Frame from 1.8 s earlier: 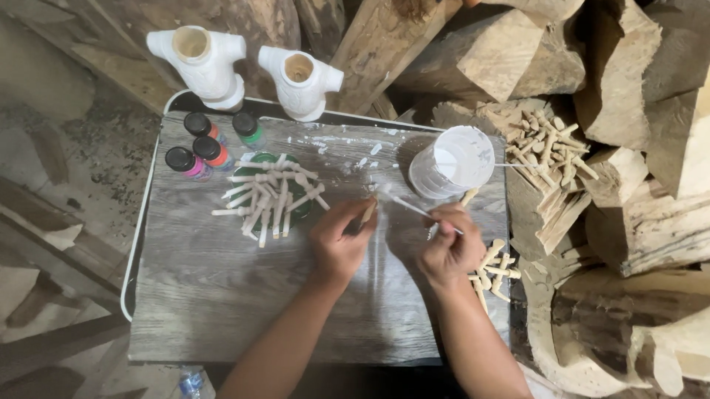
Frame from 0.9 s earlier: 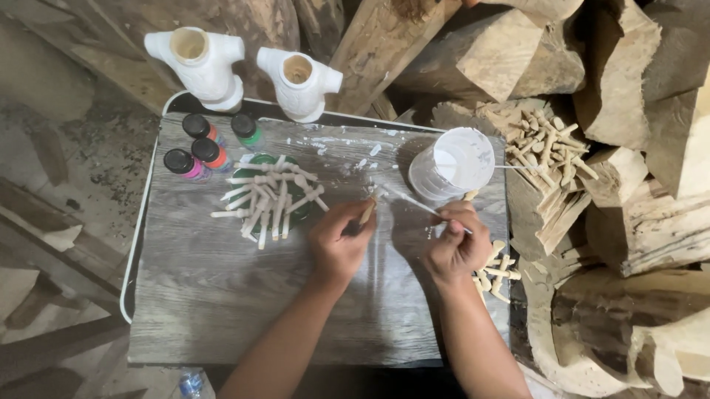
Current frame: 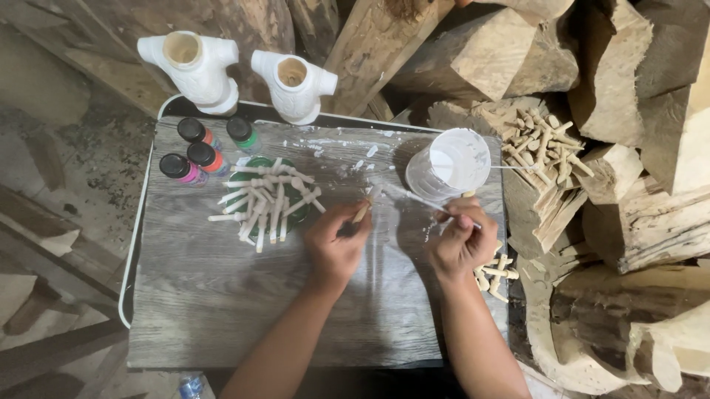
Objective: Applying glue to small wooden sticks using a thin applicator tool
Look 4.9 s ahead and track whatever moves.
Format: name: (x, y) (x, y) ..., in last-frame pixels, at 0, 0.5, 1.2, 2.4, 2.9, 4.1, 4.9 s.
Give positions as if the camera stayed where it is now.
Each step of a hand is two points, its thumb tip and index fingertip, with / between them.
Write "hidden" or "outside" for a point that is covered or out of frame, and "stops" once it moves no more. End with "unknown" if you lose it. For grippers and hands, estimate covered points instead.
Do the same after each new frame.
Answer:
right hand: (469, 222)/(452, 216) (451, 220)/(437, 217) (453, 221)/(438, 219) (455, 223)/(439, 222) (476, 215)/(457, 214) (475, 212)/(454, 214) (470, 224)/(449, 224)

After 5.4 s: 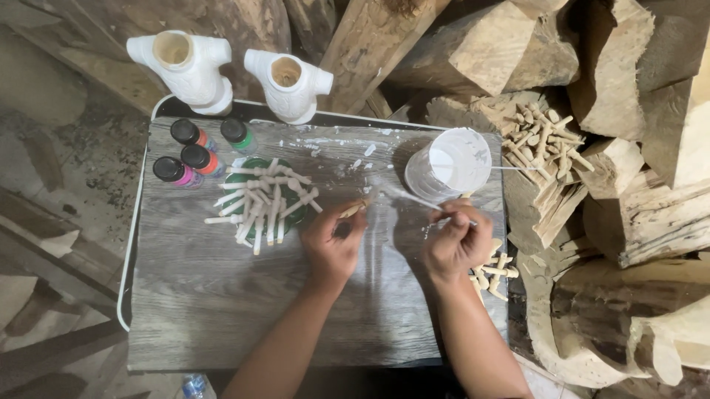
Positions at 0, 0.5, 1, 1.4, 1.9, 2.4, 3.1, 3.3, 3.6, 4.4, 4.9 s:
thin paintbrush applicator: (428, 205) (422, 218) (417, 219) (418, 211) (419, 219) (426, 209) (412, 213) (419, 214) (416, 217) (420, 216) (434, 205)
right hand: (464, 218)/(448, 215) (450, 230)/(436, 225) (443, 232)/(431, 227) (448, 224)/(435, 221) (448, 231)/(432, 228) (459, 224)/(444, 219) (439, 225)/(424, 221) (454, 225)/(437, 220) (450, 228)/(433, 223) (450, 228)/(435, 226) (474, 223)/(455, 218)

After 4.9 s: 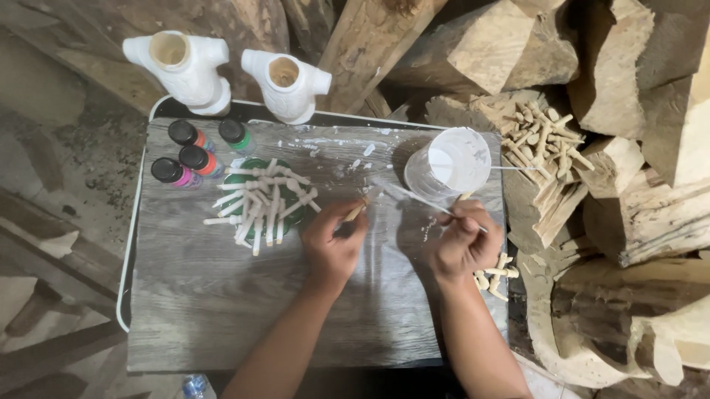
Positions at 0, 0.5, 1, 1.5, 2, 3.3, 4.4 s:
thin paintbrush applicator: (434, 205) (415, 214) (435, 206) (435, 204) (434, 204) (442, 203) (428, 213)
left hand: (363, 207)/(363, 205) (362, 208)/(362, 204) (365, 210)/(364, 208) (369, 213)/(367, 209) (373, 216)/(373, 212) (375, 216)/(374, 213) (360, 207)/(359, 205)
right hand: (474, 223)/(455, 218) (441, 225)/(429, 222) (475, 225)/(453, 221) (482, 217)/(461, 215) (472, 214)/(454, 213) (494, 215)/(473, 214) (466, 220)/(447, 221)

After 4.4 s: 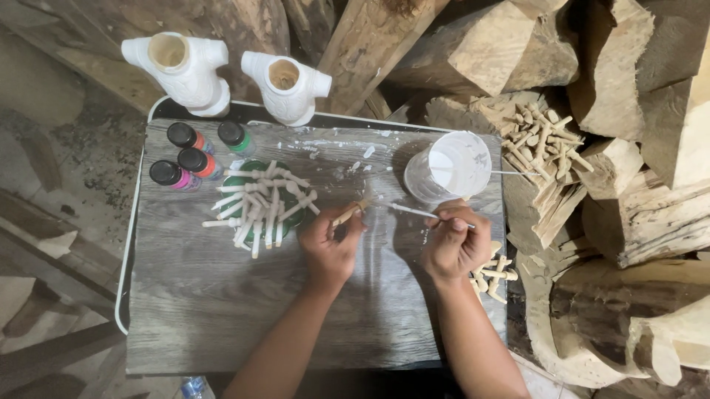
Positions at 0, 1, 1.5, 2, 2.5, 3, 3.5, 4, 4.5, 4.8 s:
right hand: (465, 222)/(446, 223) (451, 223)/(432, 223) (460, 223)/(440, 223) (464, 218)/(445, 215) (461, 217)/(441, 217) (471, 215)/(451, 215) (454, 220)/(437, 220) (463, 219)/(444, 215) (444, 227)/(429, 225) (464, 224)/(446, 220)

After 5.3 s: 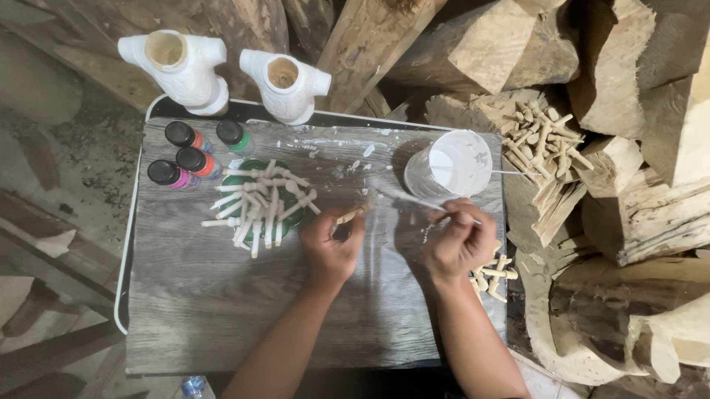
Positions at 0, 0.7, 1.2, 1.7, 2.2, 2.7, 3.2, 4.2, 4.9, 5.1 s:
thin paintbrush applicator: (430, 205) (496, 185) (472, 178) (499, 181) (503, 184) (453, 211) (432, 211) stops
small carved wooden stick: (357, 212) (366, 216) (376, 209) (378, 208) (373, 207) (367, 205) (365, 205) stops
left hand: (361, 211)/(357, 213) (370, 219)/(367, 215) (377, 215)/(377, 209) (375, 213)/(377, 209) (370, 215)/(373, 204) (365, 213)/(361, 206) (364, 214)/(358, 211) stops
right hand: (469, 216)/(450, 214) (546, 216)/(530, 209) (503, 178)/(487, 175) (547, 200)/(525, 191) (567, 208)/(542, 200) (523, 235)/(498, 226) (483, 222)/(458, 220) (484, 220)/(460, 219) (471, 220)/(449, 220) (479, 222)/(457, 222)

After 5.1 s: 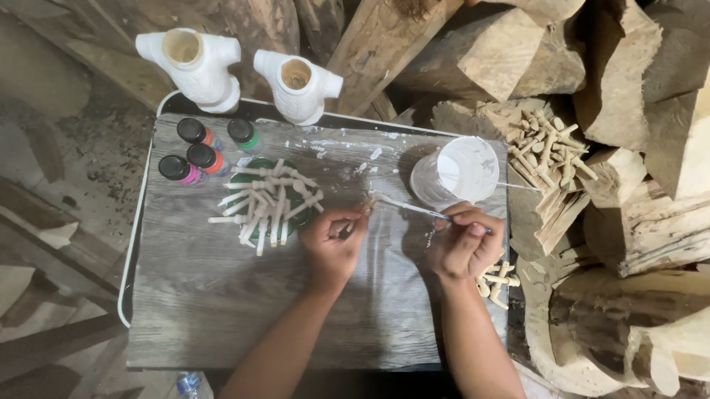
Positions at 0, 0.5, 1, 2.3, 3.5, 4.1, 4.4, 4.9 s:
thin paintbrush applicator: (434, 214) (429, 213) (432, 217) (422, 220) (425, 219) (416, 216) (414, 216) (424, 220)
right hand: (483, 227)/(461, 226) (472, 224)/(450, 224) (476, 231)/(452, 228) (463, 236)/(439, 231) (468, 236)/(443, 231) (455, 232)/(434, 226) (450, 233)/(428, 226) (458, 233)/(435, 227)

